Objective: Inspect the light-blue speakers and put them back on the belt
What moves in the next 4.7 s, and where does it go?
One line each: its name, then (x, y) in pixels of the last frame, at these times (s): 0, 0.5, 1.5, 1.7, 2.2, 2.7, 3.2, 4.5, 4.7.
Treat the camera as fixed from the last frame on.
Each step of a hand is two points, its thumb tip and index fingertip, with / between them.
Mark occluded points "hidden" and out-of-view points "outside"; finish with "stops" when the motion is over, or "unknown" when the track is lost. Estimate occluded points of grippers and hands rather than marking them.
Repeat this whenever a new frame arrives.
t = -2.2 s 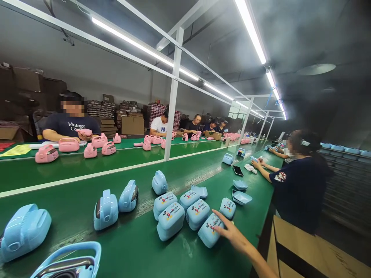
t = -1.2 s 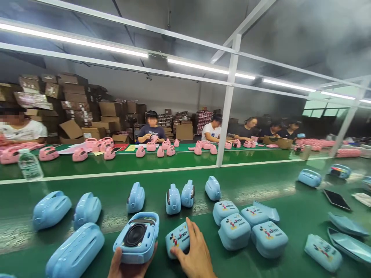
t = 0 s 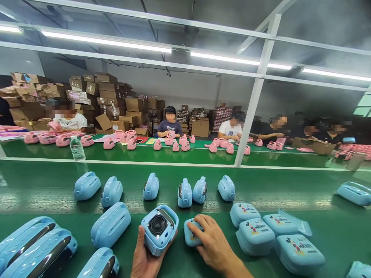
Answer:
light-blue speaker with handle: (159, 229) (167, 229) (176, 234) (176, 235) (179, 236) (180, 237) (181, 238) (188, 245) (185, 244)
stack of blue Mickey covers: (194, 233) (208, 216) stops
blue Mickey speaker cover: (195, 227) (210, 220) (211, 245) (212, 247) (215, 246) (213, 244) (216, 249) (201, 246) (198, 246)
left hand: (144, 226)/(150, 214) (161, 230)/(157, 220) (174, 229)/(168, 216) (176, 230)/(169, 218) (182, 232)/(171, 217) (183, 234)/(172, 218) (186, 237)/(173, 217) (194, 251)/(181, 222) (192, 248)/(179, 222)
right hand: (204, 250)/(186, 227) (213, 210)/(202, 213) (211, 228)/(209, 223) (215, 229)/(210, 223) (217, 227)/(213, 223) (221, 227)/(213, 219) (217, 228)/(213, 223) (197, 260)/(199, 232) (196, 264)/(196, 234)

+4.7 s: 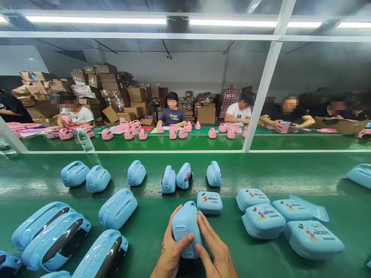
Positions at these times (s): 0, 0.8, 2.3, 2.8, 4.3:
light-blue speaker with handle: (185, 229) (191, 232) (192, 247) (194, 246) (200, 236)
blue Mickey speaker cover: (199, 230) (187, 232) (204, 249) (205, 252) (200, 254)
left hand: (191, 233)/(181, 208) (180, 221)/(188, 220) (197, 245)/(193, 218) (199, 242)/(193, 221) (198, 265)/(195, 221)
right hand: (197, 246)/(196, 219) (202, 252)/(203, 213) outside/(200, 227) outside/(201, 228) (207, 261)/(204, 220)

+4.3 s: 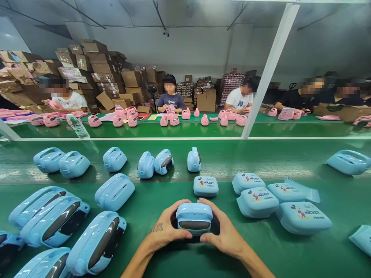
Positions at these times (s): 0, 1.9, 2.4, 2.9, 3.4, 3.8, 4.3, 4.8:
light-blue speaker with handle: (194, 217) (190, 164) stops
light-blue speaker with handle: (163, 162) (165, 193) (164, 200) (166, 199) (167, 199) (167, 198) (169, 198) (175, 206)
blue Mickey speaker cover: (206, 184) (206, 184) (206, 184) (206, 184) (201, 181) (201, 181) (202, 178) (189, 204)
left hand: (192, 241)/(191, 203) (142, 202)/(165, 191) (150, 193)/(164, 192) (154, 194)/(164, 192) (153, 193)/(165, 191) (153, 194)/(165, 191) (158, 195)/(167, 189) (166, 202)/(170, 188)
right hand: (200, 237)/(200, 202) (167, 171)/(169, 178) (208, 198)/(199, 180) (209, 193)/(203, 180) (208, 196)/(193, 180) (211, 198)/(193, 180) (204, 194)/(192, 170) (185, 223)/(183, 193)

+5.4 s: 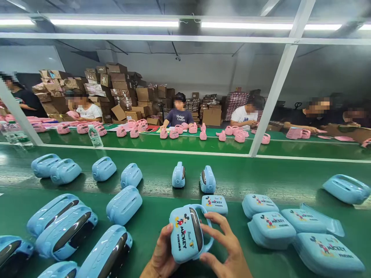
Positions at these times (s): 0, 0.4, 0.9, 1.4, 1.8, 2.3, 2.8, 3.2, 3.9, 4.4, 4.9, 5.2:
light-blue speaker with handle: (189, 232) (195, 232) (199, 245) (197, 245) (196, 248) (201, 245) (197, 246) (195, 249) (203, 231) (202, 234) (203, 239) (197, 236)
blue Mickey speaker cover: (184, 233) (188, 234) (207, 250) (207, 250) (207, 251) (206, 246) (208, 249) (209, 253) (202, 246) (201, 249) (202, 253) (191, 240)
left hand: (173, 223)/(189, 219) (179, 223)/(192, 220) (192, 240)/(195, 218) (201, 242)/(196, 218) (205, 242)/(196, 220) (197, 232)/(194, 219) (200, 229)/(196, 221) (203, 233)/(195, 225) (201, 251)/(194, 214) (203, 255)/(199, 220) (199, 233)/(196, 216) (187, 217)/(193, 221)
right hand: (203, 250)/(200, 227) (209, 253)/(202, 236) outside/(199, 231) outside/(201, 232) outside/(201, 233) outside/(205, 219) outside/(198, 227) outside/(198, 229) (205, 258)/(205, 218) (206, 252)/(206, 220) (217, 237)/(206, 222) (217, 236)/(204, 220)

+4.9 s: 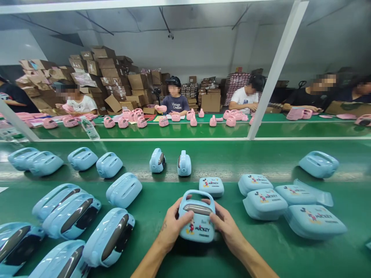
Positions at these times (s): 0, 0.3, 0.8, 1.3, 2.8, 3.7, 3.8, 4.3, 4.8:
light-blue speaker with handle: (197, 216) (193, 213) (194, 227) (182, 243) (192, 161) stops
light-blue speaker with handle: (157, 161) (157, 161) (157, 161) (157, 161) (139, 174) (165, 200) (165, 201) (172, 206) (181, 211)
blue Mickey speaker cover: (197, 228) (187, 217) (189, 237) (185, 240) hidden hidden hidden hidden hidden
blue Mickey speaker cover: (212, 184) (212, 184) (212, 184) (212, 184) hidden (204, 182) (204, 182) (196, 205) (195, 209)
left hand: (193, 211)/(192, 197) (183, 198)/(189, 202) (175, 197)/(187, 207) (172, 200)/(183, 205) (179, 203)/(182, 203) (154, 193)/(166, 190) (153, 193)/(166, 190) (173, 199)/(172, 187) (182, 212)/(178, 191)
right hand: (211, 213)/(201, 202) (210, 213)/(199, 200) (193, 240)/(194, 208) (190, 221)/(185, 212) (160, 160)/(154, 157) (212, 194)/(197, 182) (211, 192)/(197, 178) (196, 209)/(193, 187) (187, 224)/(189, 194)

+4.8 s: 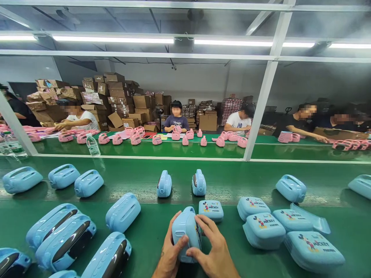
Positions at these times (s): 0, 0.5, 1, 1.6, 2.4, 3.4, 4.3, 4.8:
light-blue speaker with handle: (185, 234) (191, 237) (192, 240) (193, 252) (192, 254) (196, 243) (202, 249) (203, 250)
blue Mickey speaker cover: (198, 234) (188, 236) (186, 240) (204, 256) (204, 255) (191, 241) (205, 262) (203, 266)
left hand: (186, 237)/(181, 214) (181, 228)/(189, 227) (173, 233)/(189, 229) (192, 252)/(193, 225) (199, 249)/(193, 226) (182, 227)/(192, 224) (193, 272)/(197, 226) (197, 259)/(195, 228)
right hand: (189, 253)/(191, 218) (196, 260)/(195, 227) (208, 263)/(207, 224) outside/(198, 237) outside/(198, 236) (210, 244)/(204, 222) (207, 259)/(210, 223) (203, 262)/(206, 226)

